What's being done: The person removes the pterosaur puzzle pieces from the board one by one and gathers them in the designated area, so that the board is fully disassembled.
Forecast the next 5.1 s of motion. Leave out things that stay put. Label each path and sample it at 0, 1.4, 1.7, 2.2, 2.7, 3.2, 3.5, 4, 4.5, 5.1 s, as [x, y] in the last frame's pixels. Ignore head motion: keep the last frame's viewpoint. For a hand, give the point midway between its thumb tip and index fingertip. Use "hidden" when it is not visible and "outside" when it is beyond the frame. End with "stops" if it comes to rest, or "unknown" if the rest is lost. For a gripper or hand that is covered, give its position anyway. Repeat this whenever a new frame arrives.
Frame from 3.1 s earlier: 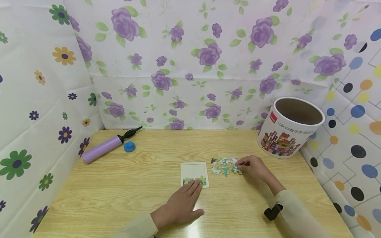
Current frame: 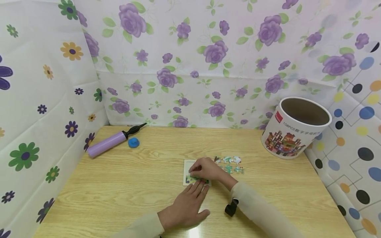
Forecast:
green puzzle corner piece with a dark patch: [189, 179] [203, 170] [214, 171] [220, 176] [220, 179] stops
right hand: [187, 172] [202, 163] [211, 163] [218, 169] [217, 173] [216, 172] [215, 171] [210, 169] [201, 169] [192, 175]

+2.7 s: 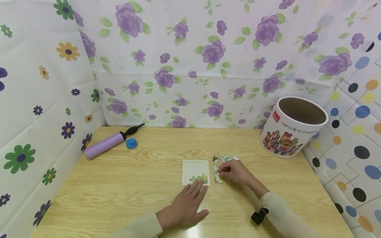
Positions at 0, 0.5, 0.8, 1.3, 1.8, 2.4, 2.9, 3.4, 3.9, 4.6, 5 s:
green and yellow puzzle edge piece: [195, 178] [195, 178] [195, 178] [195, 178] [195, 178] [195, 180] [195, 180] [198, 176] [214, 173] [229, 176] [229, 180]
right hand: [215, 172] [215, 172] [214, 170] [208, 169] [199, 169] [191, 175] [191, 176] [194, 170] [210, 167] [225, 170] [224, 174]

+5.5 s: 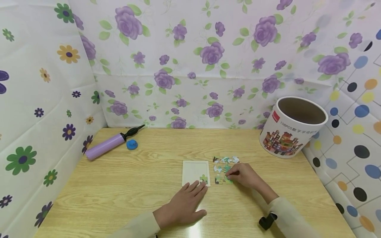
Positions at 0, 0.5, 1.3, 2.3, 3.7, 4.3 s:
yellow-green puzzle corner piece: [204, 179] [204, 179] [204, 179] [204, 180] [235, 177] hidden
right hand: [224, 175] [224, 174] [205, 171] [201, 174] [232, 170] unknown

